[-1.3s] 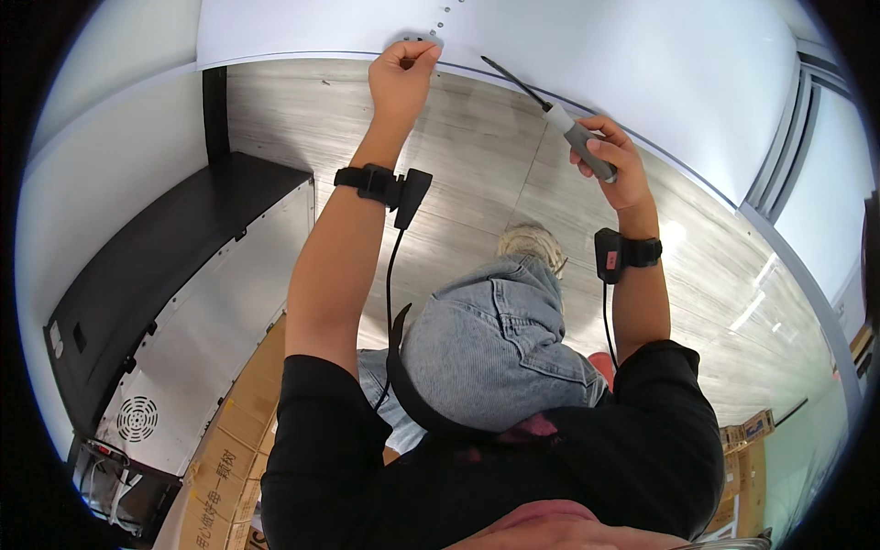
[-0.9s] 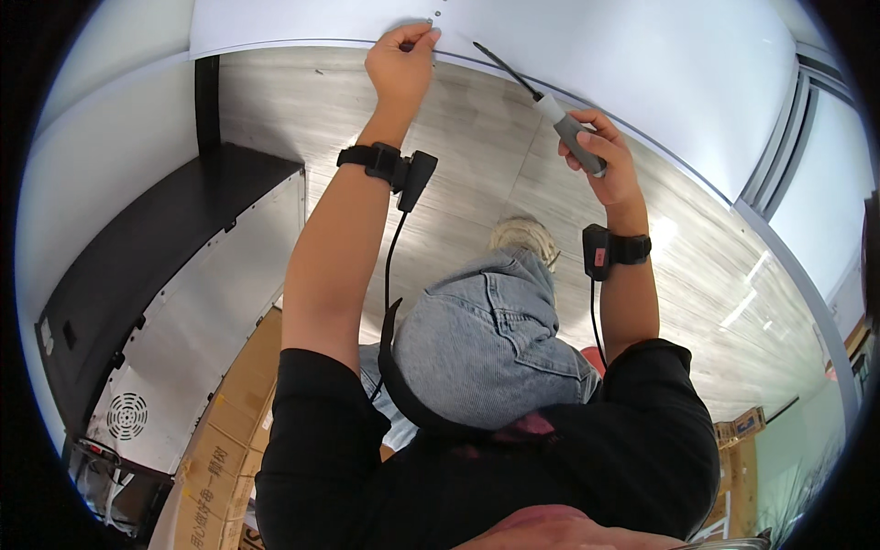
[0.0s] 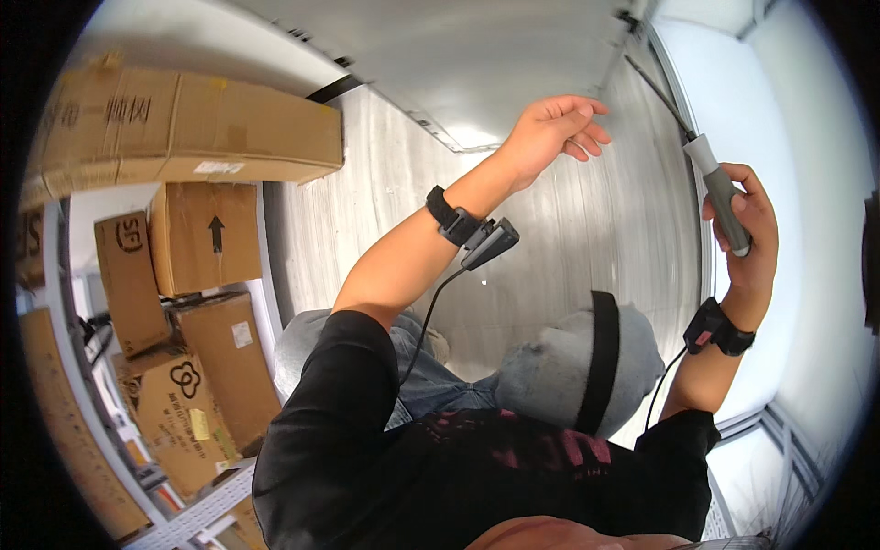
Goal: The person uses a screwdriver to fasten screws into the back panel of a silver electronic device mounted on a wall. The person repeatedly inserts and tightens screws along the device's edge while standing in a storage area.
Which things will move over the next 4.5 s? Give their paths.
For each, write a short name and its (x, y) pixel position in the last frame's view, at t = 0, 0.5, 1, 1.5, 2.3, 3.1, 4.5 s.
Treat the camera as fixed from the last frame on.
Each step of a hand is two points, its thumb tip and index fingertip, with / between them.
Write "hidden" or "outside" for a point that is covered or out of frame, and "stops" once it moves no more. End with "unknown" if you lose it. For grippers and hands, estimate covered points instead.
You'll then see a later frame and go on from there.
gray-handled screwdriver: (705, 161) (446, 88) (377, 91) (369, 90) (357, 76) (328, 74) (354, 80)
small metal screw: (581, 109) (369, 14) (353, 2) (356, 2) (356, 1) outside outside
left hand: (590, 101)/(608, 111) (364, 21)/(411, 23) (345, 8)/outside (352, 12)/outside (358, 6)/outside (361, 7)/(391, 4) (361, 6)/outside
right hand: (742, 190)/(720, 167) (463, 146)/(484, 86) (373, 171)/(397, 102) (367, 149)/(396, 103) (369, 140)/(372, 80) (346, 152)/(319, 95) (334, 179)/(385, 84)

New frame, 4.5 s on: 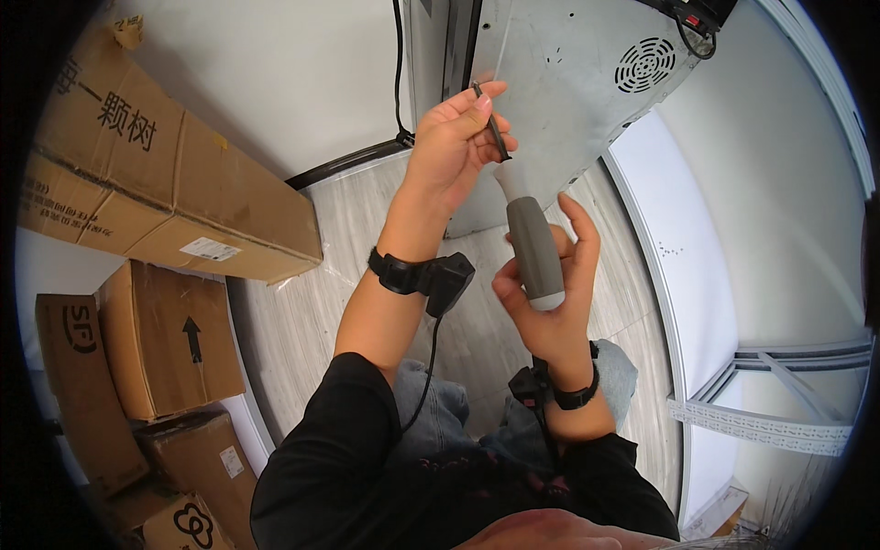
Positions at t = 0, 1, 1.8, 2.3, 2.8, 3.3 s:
gray-handled screwdriver: (516, 190) (512, 199) (503, 202) (503, 205) (564, 211) (678, 264)
left hand: (483, 96)/(500, 90) (485, 97)/(497, 94) (467, 90)/(496, 95) (472, 87)/(498, 94) (484, 95)/(508, 94) (644, 200)/(644, 205)
right hand: (495, 283)/(554, 203) (512, 259)/(536, 204) (503, 261)/(518, 214) (508, 264)/(517, 220) (601, 256)/(575, 222) (703, 281)/(687, 266)

